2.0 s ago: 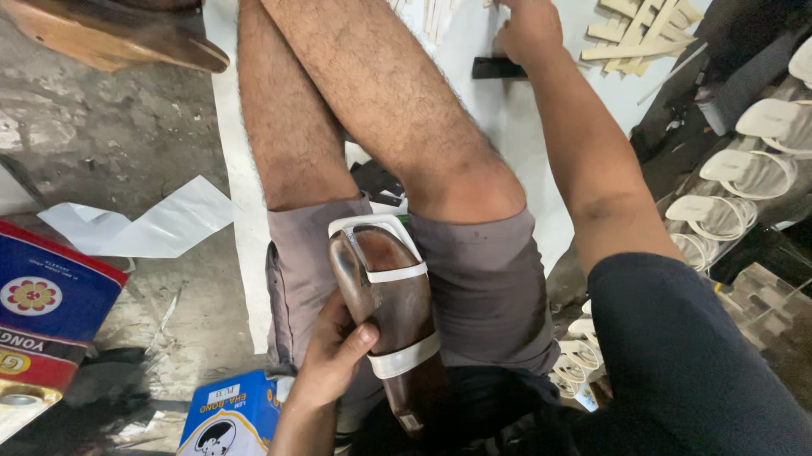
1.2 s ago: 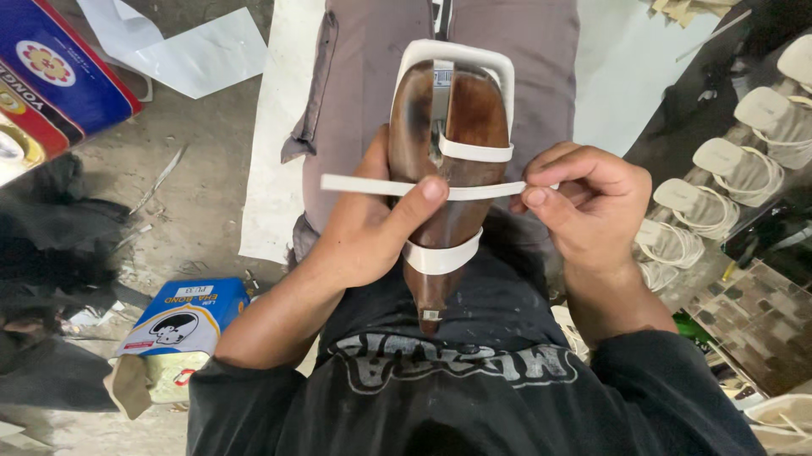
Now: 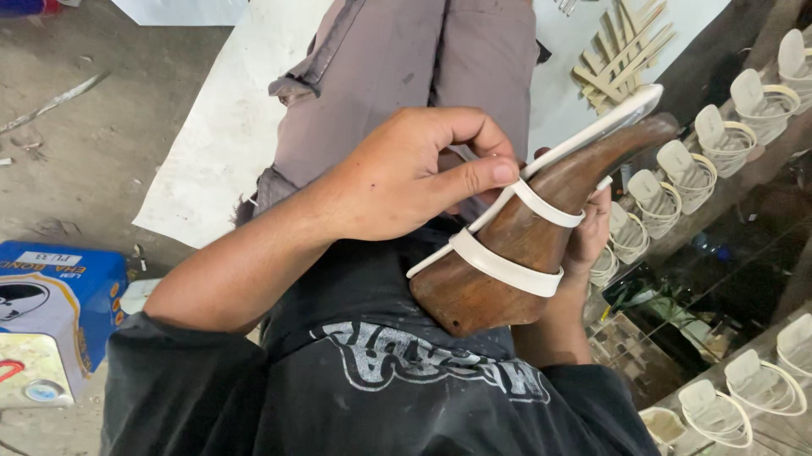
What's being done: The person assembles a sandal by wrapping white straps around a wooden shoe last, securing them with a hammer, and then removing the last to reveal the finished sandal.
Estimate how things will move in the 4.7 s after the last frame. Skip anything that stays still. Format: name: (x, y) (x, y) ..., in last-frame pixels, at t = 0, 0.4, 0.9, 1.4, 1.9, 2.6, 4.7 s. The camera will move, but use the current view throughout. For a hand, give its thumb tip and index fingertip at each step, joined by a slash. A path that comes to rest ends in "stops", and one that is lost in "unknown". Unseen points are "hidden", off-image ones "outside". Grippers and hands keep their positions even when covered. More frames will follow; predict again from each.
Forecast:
brown wooden shoe last: (527, 234) (524, 232) (515, 236) (514, 212) (471, 189) (443, 228) (364, 115)
white strappy sandal: (527, 184) (521, 181) (514, 186) (511, 176) (479, 172) (459, 204) (376, 115)
thin white strap: (546, 212) (540, 207) (531, 215) (521, 211) (475, 201) (444, 240) (365, 95)
left hand: (508, 170)/(505, 171) (505, 167)/(502, 170) (491, 171)/(492, 176) (490, 199)/(483, 130) (482, 224)/(467, 120) (444, 255)/(450, 166) (345, 65)/(351, 102)
right hand: (589, 210)/(574, 166) (589, 213)/(570, 170) (578, 215)/(569, 204) (561, 220)/(558, 226) (534, 212)/(536, 214) (512, 219)/(501, 217) (512, 26)/(514, 37)

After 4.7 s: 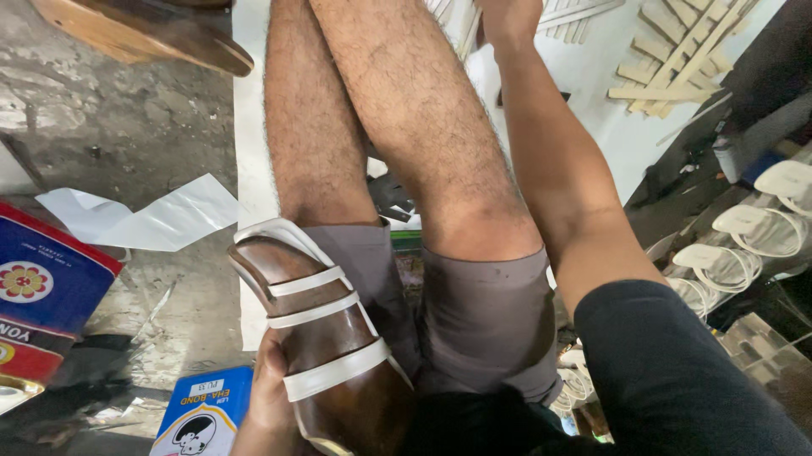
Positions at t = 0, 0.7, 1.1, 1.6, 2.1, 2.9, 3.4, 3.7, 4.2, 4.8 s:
brown wooden shoe last: (320, 345) (321, 342) (324, 343) (513, 279) (542, 292) (483, 389) (458, 451) (455, 441) (431, 389) (418, 409)
white strappy sandal: (332, 329) (333, 330) (337, 328) (521, 253) (551, 272) (487, 375) (456, 439) (454, 427) (438, 372) (432, 380)
thin white strap: (313, 313) (314, 316) (318, 315) (517, 251) (551, 268) (488, 371) (454, 444) (452, 435) (431, 378) (420, 411)
thin white strap: hidden (470, 30) (494, 56) (582, 110) (589, 73) (766, 266) outside (457, 444) (438, 408) outside
left hand: (266, 358)/(310, 298) (264, 359)/(313, 306) (274, 361)/(308, 305) (500, 301)/(499, 246) (537, 303)/(533, 263) (484, 429)/(472, 330) outside/(427, 398) outside/(423, 393) (379, 420)/(413, 345) (371, 430)/(416, 364)
right hand: outside outside (494, 4)/(488, 9) (563, 135)/(544, 137) (564, 105)/(557, 102) (757, 282)/(773, 271) outside/(530, 452) (508, 443)/(511, 423) (503, 410)/(498, 398) outside/(514, 451)

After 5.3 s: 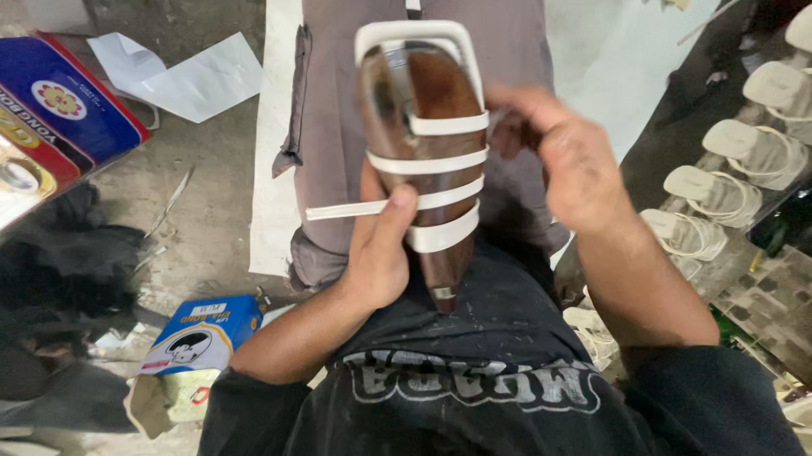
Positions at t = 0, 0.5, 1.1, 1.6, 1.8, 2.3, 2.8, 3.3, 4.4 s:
brown wooden shoe last: (431, 175) (501, 200) (548, 290) (411, 80) (388, 77) (404, 55) (374, 77) (384, 76) (392, 76)
white strappy sandal: (429, 146) (474, 165) (578, 241) (443, 88) (425, 87) (427, 75) (384, 71) (389, 66) (403, 75)
thin white strap: (429, 166) (501, 151) hidden hidden hidden hidden hidden hidden hidden
thin white strap: (425, 201) (489, 195) (538, 296) hidden hidden hidden hidden hidden hidden
wooden-handled hammer: hidden hidden hidden hidden hidden hidden (637, 32) (468, 106) (546, 249)
left hand: (404, 195)/(407, 146) (441, 188)/(447, 188) (502, 271)/(528, 206) (432, 135)/(411, 67) (388, 127)/(362, 65) (356, 97)/(330, 81) (322, 77)/(299, 61) (325, 72)/(303, 53) (340, 90)/(320, 66)
right hand: (556, 150)/(493, 111) (587, 24)/(531, 60) outside/(678, 183) (604, 71)/(592, 72) (515, 113)/(517, 117) (504, 86)/(508, 86) (637, 63)/(611, 70) (475, 126)/(467, 137) (473, 227)/(461, 179)

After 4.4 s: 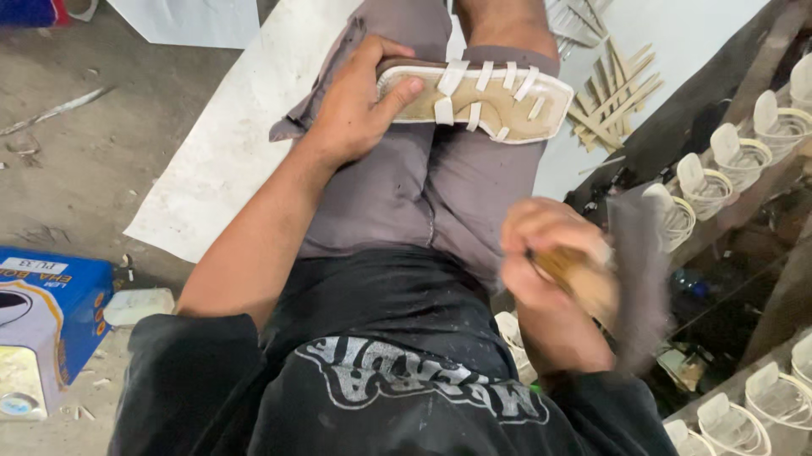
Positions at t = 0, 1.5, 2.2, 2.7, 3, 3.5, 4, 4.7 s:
brown wooden shoe last: (463, 95) (459, 102) (463, 118) (466, 115) (462, 126) (469, 117) (458, 111) (470, 110)
white strappy sandal: (473, 99) (473, 92) (468, 114) (473, 115) (466, 125) (478, 113) (468, 98) (480, 104)
wooden-handled hammer: (590, 281) (487, 169) (548, 150) (603, 171) (580, 150) (611, 173) (694, 312) (598, 208)
left hand: (415, 80)/(401, 50) (437, 105)/(454, 13) (462, 111)/(477, 65) (468, 140)/(482, 65) (460, 115)/(479, 71) (470, 151)/(482, 69) (464, 153)/(465, 70) (475, 151)/(485, 67)
right hand: (539, 244)/(518, 203) (492, 191)/(472, 179) (537, 161)/(509, 173) (587, 199)/(545, 196) (570, 165)/(520, 183) (584, 198)/(543, 198) (641, 303)/(598, 267) (582, 226)/(541, 225)

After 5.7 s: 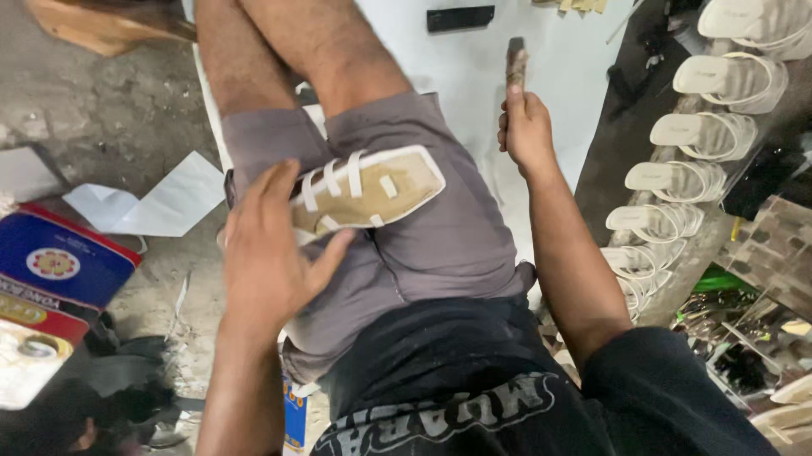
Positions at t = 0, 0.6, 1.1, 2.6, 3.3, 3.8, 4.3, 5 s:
brown wooden shoe last: (332, 184) (311, 165) (313, 154) (295, 159) (296, 143) (323, 131) (316, 155) (306, 150)
white strappy sandal: (343, 196) (335, 176) (335, 162) (307, 163) (314, 150) (340, 137) (321, 150) (311, 144)
wooden-handled hammer: (515, 86) (458, 115) (458, 115) hidden (470, 85) (497, 80) (520, 54) (524, 239)
flat black strip: hidden (441, 24) (448, 29) (307, 164) (303, 163) (333, 153) (313, 156) (301, 150)
left hand: (345, 236)/(286, 168) (261, 205)/(234, 189) (266, 192)/(240, 177) (252, 176)/(229, 159) (252, 174)/(219, 169) (309, 170)/(254, 156) (262, 167)/(240, 153) (255, 170)/(234, 160)
right hand: (515, 87)/(503, 111) (438, 45)/(436, 26) (441, 44)/(444, 38) (357, 132)/(357, 118) (461, 50)/(462, 49) (453, 93)/(461, 73) (478, 122)/(469, 96) (405, 300)/(404, 281)

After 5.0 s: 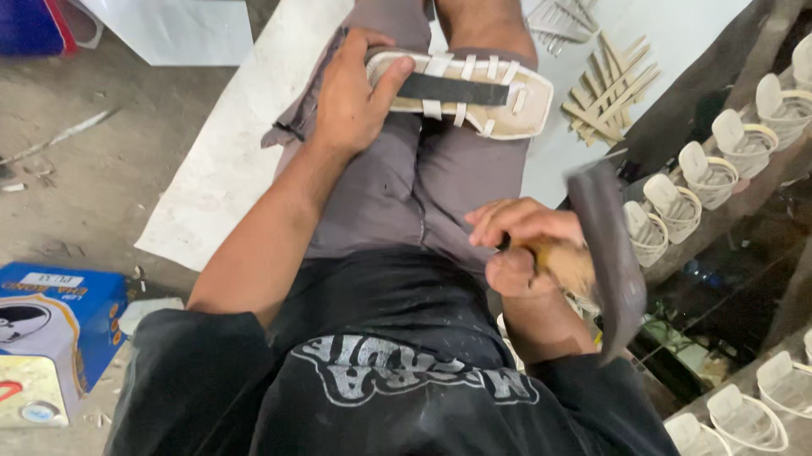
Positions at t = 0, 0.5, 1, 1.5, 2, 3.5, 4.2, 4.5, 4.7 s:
brown wooden shoe last: (450, 94) (454, 99) (453, 107) (464, 103) (463, 104) (431, 41) (417, 124) (438, 211) (443, 222)
white strappy sandal: (459, 92) (462, 99) (460, 101) (474, 98) (471, 100) (422, 6) outside outside (508, 48)
thin white strap: hidden hidden hidden hidden hidden outside outside outside (499, 64)
thin white strap: hidden hidden hidden hidden hidden (433, 31) outside outside (483, 117)
wooden-handled hammer: (568, 263) (520, 212) (497, 145) (602, 193) (604, 218) hidden hidden hidden hidden
flat black strip: (450, 90) (454, 99) (448, 99) (486, 101) (484, 102) hidden hidden hidden hidden
left hand: (406, 72)/(384, 53) (410, 76)/(386, 53) (421, 76)/(395, 40) (476, 144)/(477, 68) (470, 142)/(475, 69) outside/(460, 24) outside outside outside/(552, 52)
right hand: (497, 238)/(498, 226) (484, 180)/(477, 155) (486, 153)/(477, 162) (609, 215)/(559, 200) (604, 228)/(559, 197) (566, 117)/(559, 110) (443, 220)/(477, 156) (477, 266)/(481, 216) (460, 217)/(463, 165)

